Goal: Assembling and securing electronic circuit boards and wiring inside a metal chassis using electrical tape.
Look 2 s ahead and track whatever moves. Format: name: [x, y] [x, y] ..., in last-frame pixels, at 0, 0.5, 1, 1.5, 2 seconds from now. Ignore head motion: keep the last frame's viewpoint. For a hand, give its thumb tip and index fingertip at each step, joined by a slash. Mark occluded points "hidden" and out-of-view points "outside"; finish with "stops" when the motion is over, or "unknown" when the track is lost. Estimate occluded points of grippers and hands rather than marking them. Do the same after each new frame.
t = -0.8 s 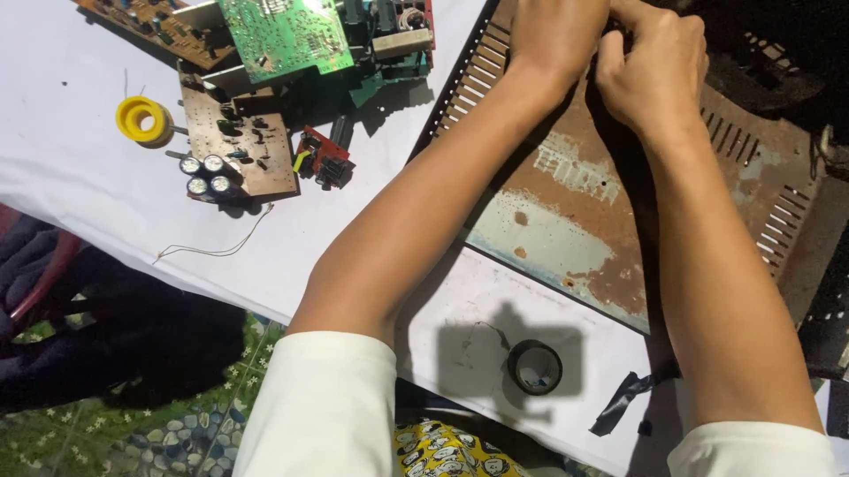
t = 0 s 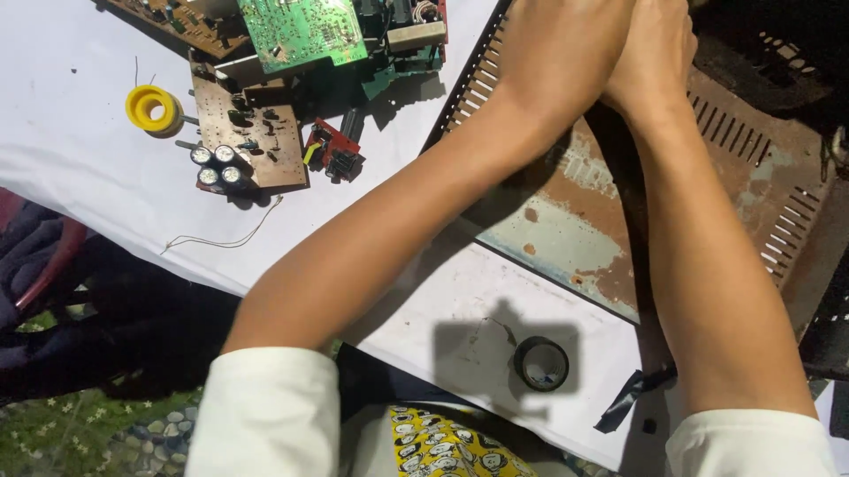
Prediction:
right hand: [584, 16]/[609, 9] [605, 29]/outside [606, 22]/outside [649, 25]/outside [685, 34]/outside

